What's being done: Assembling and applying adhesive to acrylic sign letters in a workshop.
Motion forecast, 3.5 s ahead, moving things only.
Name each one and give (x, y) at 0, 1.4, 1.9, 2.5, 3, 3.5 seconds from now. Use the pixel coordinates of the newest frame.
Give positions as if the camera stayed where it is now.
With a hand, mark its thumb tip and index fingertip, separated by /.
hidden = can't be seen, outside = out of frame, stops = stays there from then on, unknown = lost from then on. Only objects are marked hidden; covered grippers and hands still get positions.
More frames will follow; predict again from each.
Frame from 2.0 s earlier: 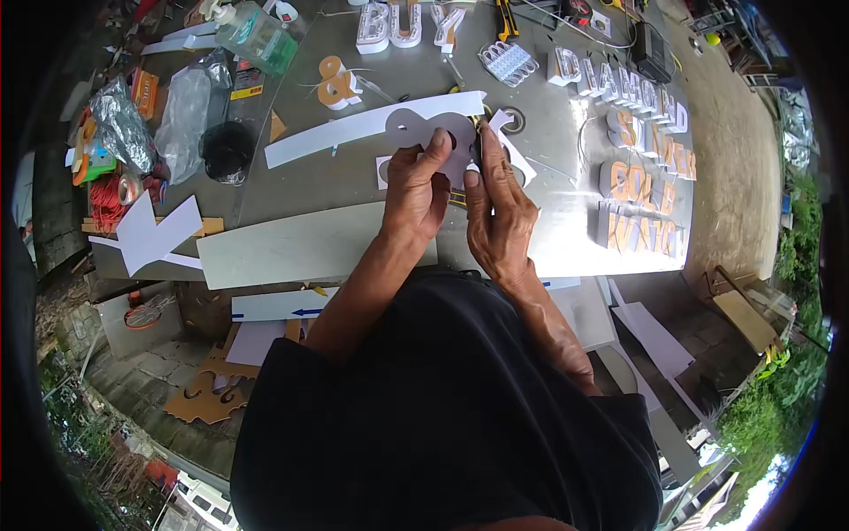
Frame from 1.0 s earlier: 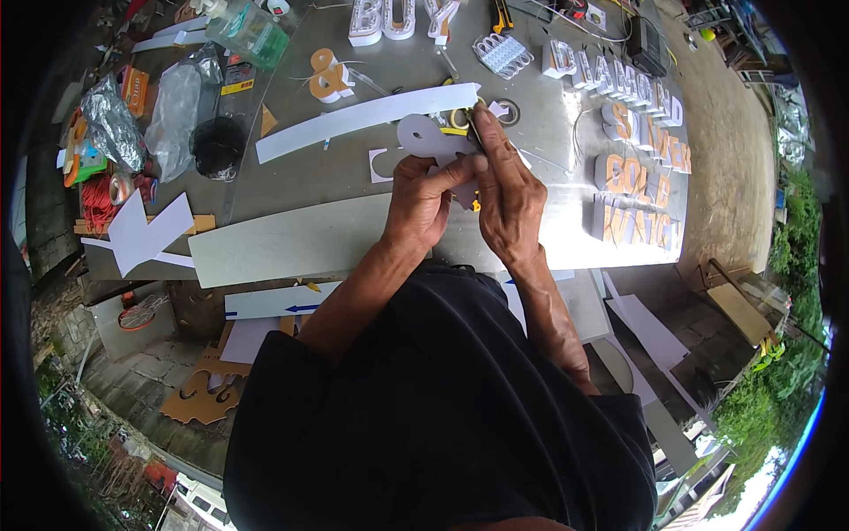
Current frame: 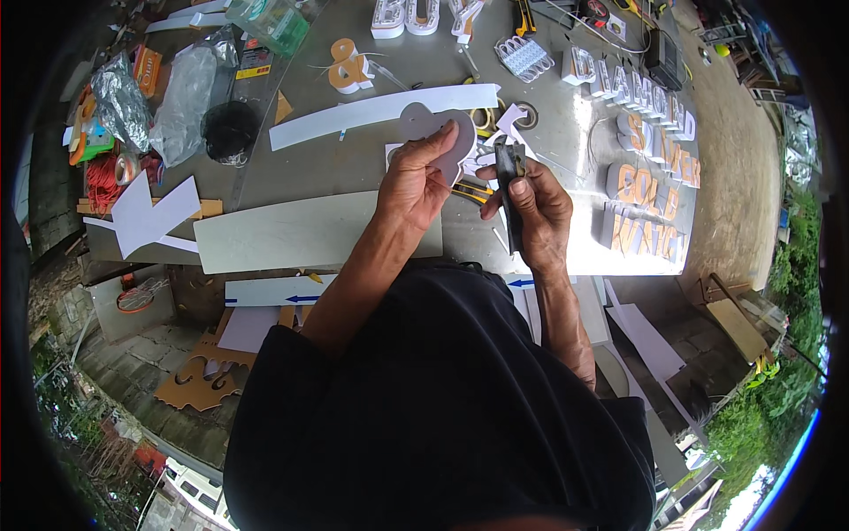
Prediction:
white ampersand cutout: (439, 135) (371, 203) (379, 205) (387, 223) (370, 218) (358, 223)
dark folded sandpaper strip: (509, 190) (427, 202) (440, 200) (440, 219) (422, 208) (426, 192)
left hand: (445, 127)/(454, 122) (377, 188)/(374, 169) (391, 185)/(387, 173) (394, 209)/(391, 194) (386, 208)/(382, 191) (385, 211)/(377, 195)
right hand: (517, 179)/(502, 160) (419, 178)/(438, 201) (425, 181)/(439, 195) (429, 202)/(449, 219) (414, 206)/(429, 217) (419, 175)/(433, 191)

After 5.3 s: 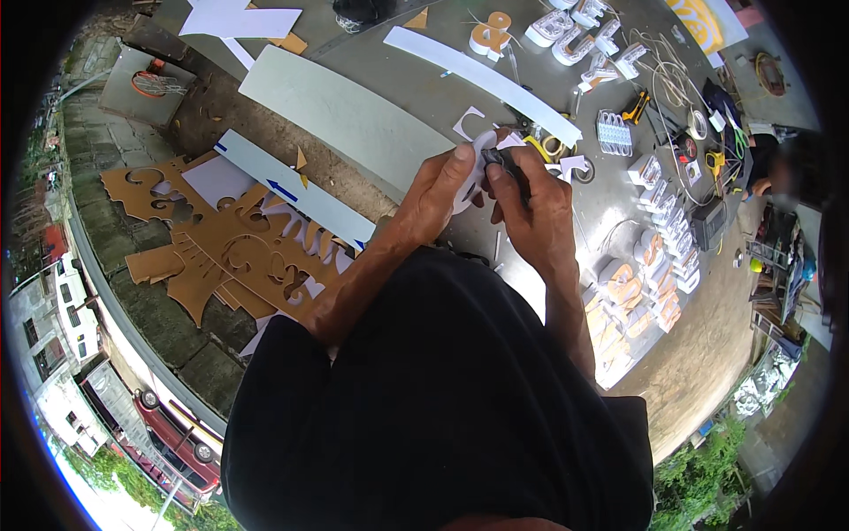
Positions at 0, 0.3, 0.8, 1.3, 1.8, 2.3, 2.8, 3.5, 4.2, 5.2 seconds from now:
white ampersand cutout: (474, 166) (484, 153) (498, 145) (517, 141) (490, 157) (494, 161) (517, 144) (516, 148) (493, 145) (504, 140)
dark folded sandpaper strip: (509, 173) (508, 178) (509, 165) (529, 165) (520, 175) (530, 169) (530, 171) (527, 174) (556, 191) (502, 159)
left hand: (467, 149)/(501, 144) (469, 146)/(507, 135) (480, 142)/(518, 140) (499, 156)/(533, 139) (486, 121)/(524, 148) (485, 131)/(515, 154) (504, 146)/(526, 151) (501, 145)/(518, 168) (482, 141)/(503, 154) (490, 142)/(519, 148)
right hand: (494, 171)/(500, 165) (497, 166)/(497, 179) (499, 166)/(496, 173) (514, 164)/(509, 167) (538, 181)/(533, 175) (514, 163)/(514, 162) (516, 162)/(522, 157) (516, 165)/(521, 162) (552, 177)/(553, 183) (504, 166)/(507, 152)

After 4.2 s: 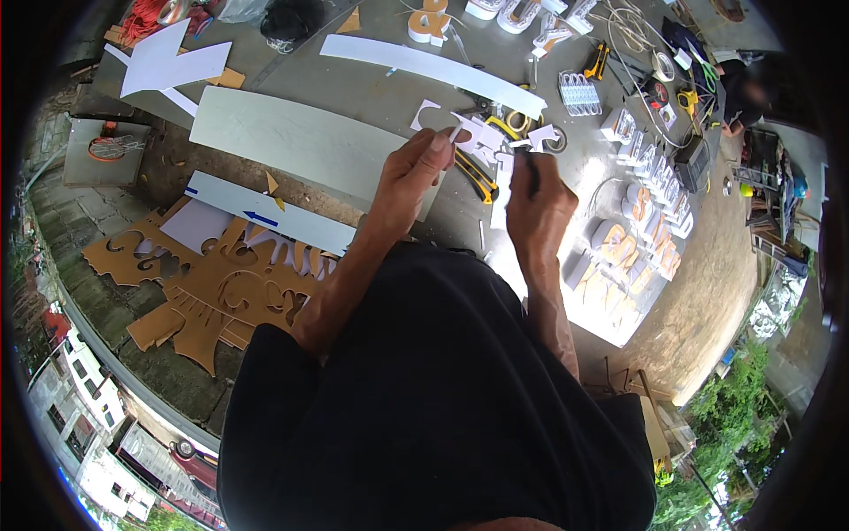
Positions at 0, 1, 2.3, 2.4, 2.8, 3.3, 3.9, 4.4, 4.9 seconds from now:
white ampersand cutout: (452, 138) (462, 131) (448, 160) (438, 155) (438, 158) (463, 164) (477, 155) (483, 152) (490, 137)
dark folded sandpaper strip: (529, 171) (464, 153) hidden hidden (539, 191) (534, 191) (502, 185) (501, 194) (502, 194)
left hand: (439, 139)/(465, 144) (446, 139)/(480, 135) (433, 132)/(473, 142) (414, 120)/(471, 130) (415, 117)/(472, 125) (467, 160)/(469, 140) (473, 149)/(484, 125) (470, 146)/(494, 142) (473, 148)/(491, 129)
right hand: (522, 158)/(524, 164) (467, 160)/(467, 145) (475, 182)/(471, 175) (496, 180)/(494, 173) (540, 153)/(533, 160) (536, 153)/(529, 162) (493, 155)/(494, 160) (498, 149)/(491, 159) (501, 147)/(489, 158)

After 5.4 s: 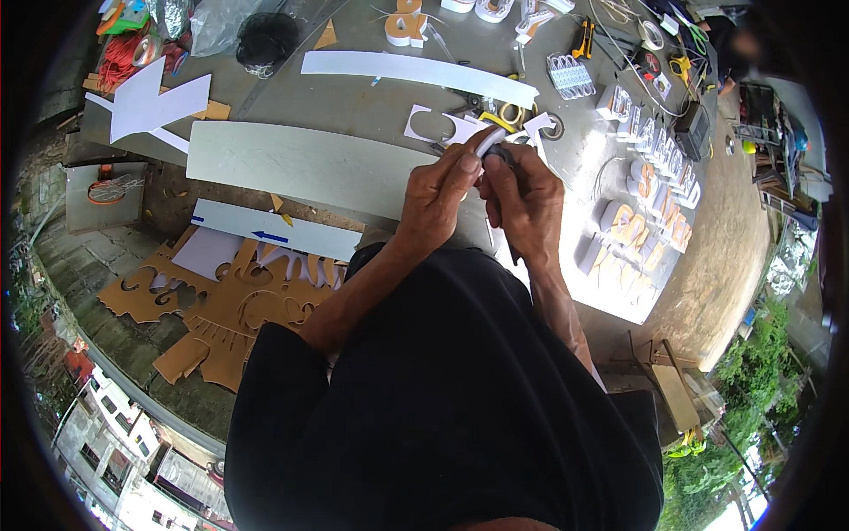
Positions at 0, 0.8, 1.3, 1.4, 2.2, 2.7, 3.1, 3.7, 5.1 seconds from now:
white ampersand cutout: (488, 142) (451, 189) (460, 137) (454, 129) (456, 125) (468, 122) (475, 122) (466, 139) (442, 130)
dark folded sandpaper strip: (503, 186) (524, 188) (512, 192) (502, 191) (498, 170) (491, 174) (486, 184) (489, 185) (496, 178)
left hand: (472, 160)/(489, 136) (454, 145)/(474, 152) (389, 123)/(470, 97) (407, 116)/(479, 92) (417, 80)/(493, 96) (435, 84)/(502, 104) (433, 94)/(498, 109) (436, 111)/(500, 125) (392, 99)/(471, 103)
right hand: (490, 163)/(487, 167) (495, 162)/(507, 154) (508, 152)/(514, 152) (499, 152)/(503, 153) (478, 168)/(488, 169) (477, 165)/(482, 156) (473, 174)/(477, 168) (473, 180)/(480, 184) (487, 177)/(485, 176)

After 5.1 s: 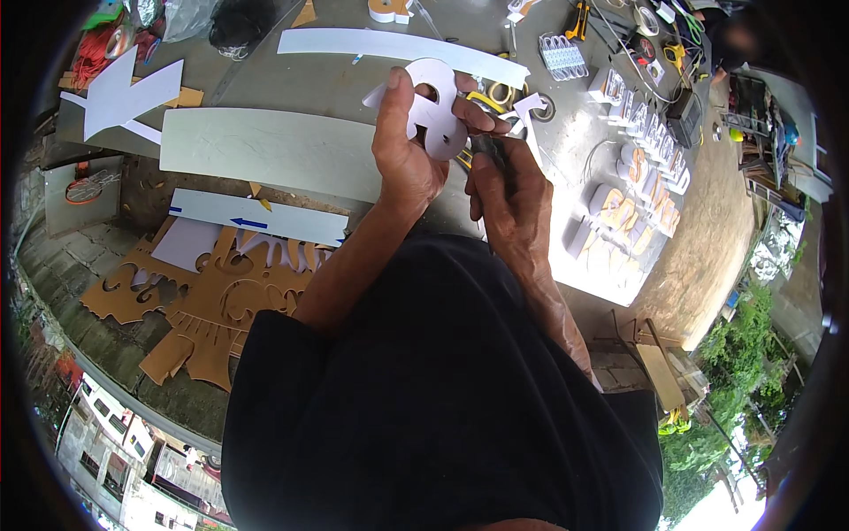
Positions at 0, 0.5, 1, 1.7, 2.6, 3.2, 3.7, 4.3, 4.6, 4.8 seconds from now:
white ampersand cutout: (434, 110) (447, 118) (455, 116) (446, 118) (449, 121) (457, 122) (438, 117) (452, 123) (441, 120) (443, 118)
dark folded sandpaper strip: (490, 162) (478, 170) (482, 168) (495, 175) hidden hidden (492, 169) (485, 170) (484, 188) (477, 164)
left hand: (379, 77)/(466, 81) (405, 98)/(481, 98) (417, 97)/(488, 100) (412, 73)/(480, 94) (414, 100)/(480, 110) (434, 83)/(479, 100) (400, 71)/(470, 90) (429, 81)/(477, 94) (412, 78)/(465, 93) (411, 78)/(467, 92)
right hand: (480, 161)/(478, 159) (462, 164)/(469, 144) (467, 164)/(473, 147) (480, 168)/(478, 153) (464, 173)/(463, 159) (469, 173)/(459, 166) (466, 167)/(480, 152) (460, 156)/(476, 145) (474, 172)/(474, 152) (476, 166)/(479, 148)

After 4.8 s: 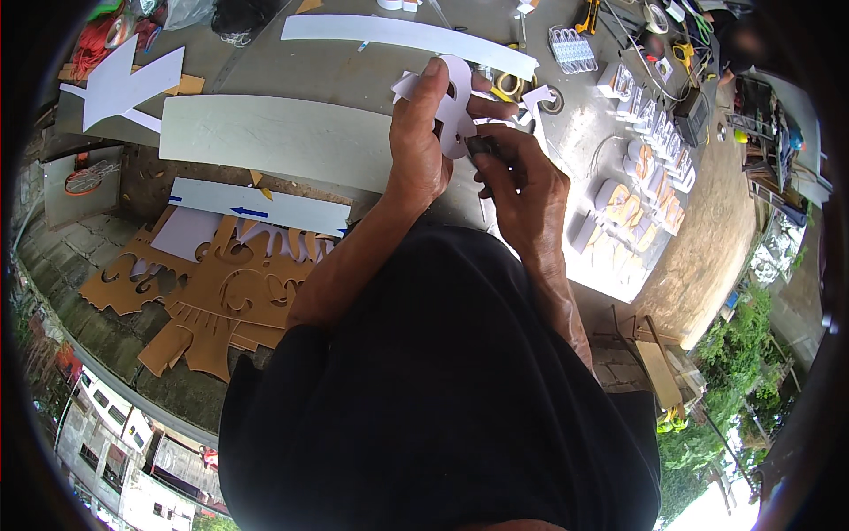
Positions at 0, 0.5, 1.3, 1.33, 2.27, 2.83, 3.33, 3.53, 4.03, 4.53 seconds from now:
dark folded sandpaper strip: (486, 154) (492, 155) (496, 156) (498, 154) (514, 194) (481, 165) (476, 162) (459, 159) (464, 175) (458, 156)
left hand: (421, 64)/(477, 80) (428, 67)/(481, 83) (430, 73)/(488, 89) (434, 71)/(493, 89) (392, 63)/(469, 76) (387, 67)/(484, 86) (402, 82)/(480, 95) (396, 82)/(478, 101) (393, 84)/(477, 97) (403, 77)/(473, 101)
right hand: (485, 156)/(487, 138) (476, 149)/(485, 133) (482, 147)/(491, 143) (486, 149)/(494, 146) (494, 145)/(497, 149) (472, 159)/(478, 142) (461, 157)/(466, 147) (458, 153)/(456, 154) (455, 146)/(453, 161) (451, 149)/(455, 149)

